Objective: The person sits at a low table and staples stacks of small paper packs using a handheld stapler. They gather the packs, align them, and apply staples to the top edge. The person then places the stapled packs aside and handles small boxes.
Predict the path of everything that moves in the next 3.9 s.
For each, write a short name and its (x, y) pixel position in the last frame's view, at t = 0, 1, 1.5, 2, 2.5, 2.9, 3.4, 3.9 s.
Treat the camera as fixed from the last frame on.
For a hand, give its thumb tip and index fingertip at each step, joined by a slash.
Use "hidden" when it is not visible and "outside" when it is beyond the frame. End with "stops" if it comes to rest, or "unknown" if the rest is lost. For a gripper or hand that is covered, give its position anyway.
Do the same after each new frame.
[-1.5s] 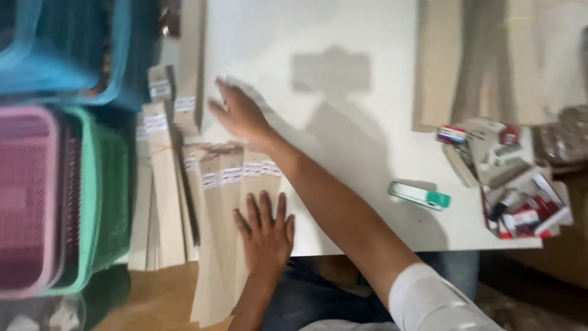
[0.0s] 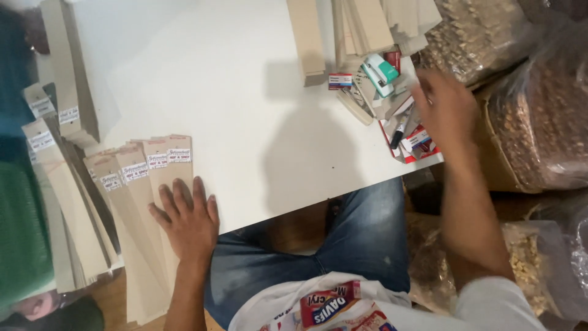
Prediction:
small red staple box: (418, 142) (355, 158) (362, 165) (372, 162) (365, 147) (371, 146) (417, 160) (391, 162)
left hand: (211, 197)/(196, 179) (362, 165)/(359, 146) (369, 156)/(371, 151) (372, 149)/(372, 148) (349, 132)/(351, 133) (338, 128)/(360, 130) (363, 139)/(376, 125) (370, 153)/(369, 150)
right hand: (416, 87)/(418, 75) (361, 161)/(353, 159) (371, 166)/(375, 135) (376, 164)/(370, 149) (395, 155)/(387, 140) (369, 156)/(375, 137) (412, 162)/(419, 151) (386, 159)/(389, 150)

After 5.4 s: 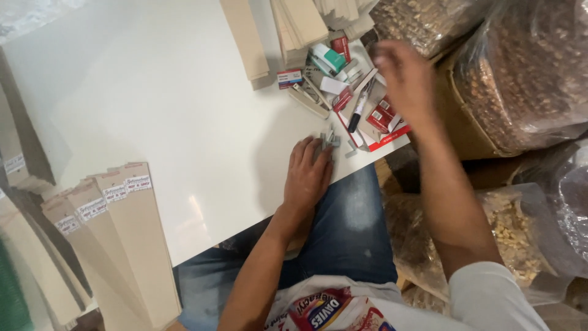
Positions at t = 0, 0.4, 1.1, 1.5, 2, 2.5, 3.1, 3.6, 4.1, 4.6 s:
small red staple box: (379, 119) (377, 119) (367, 133) (322, 159) (328, 156) (333, 143) (348, 136) (350, 139) (340, 137) (338, 134)
left hand: (331, 161)/(332, 148) (336, 165)/(335, 151) (325, 155)/(326, 138) (312, 142)/(303, 118) (321, 142)/(319, 124) (302, 131)/(318, 122) (315, 124)/(320, 106) (317, 130)/(318, 110) (323, 120)/(324, 118) (321, 125)/(332, 118)
right hand: (378, 62)/(376, 48) (378, 129)/(376, 113) (357, 142)/(356, 113) (325, 168)/(323, 140) (334, 163)/(338, 149) (339, 142)/(332, 136) (346, 138)/(346, 119) (359, 128)/(346, 127) (344, 144)/(339, 126) (340, 143)/(340, 120)

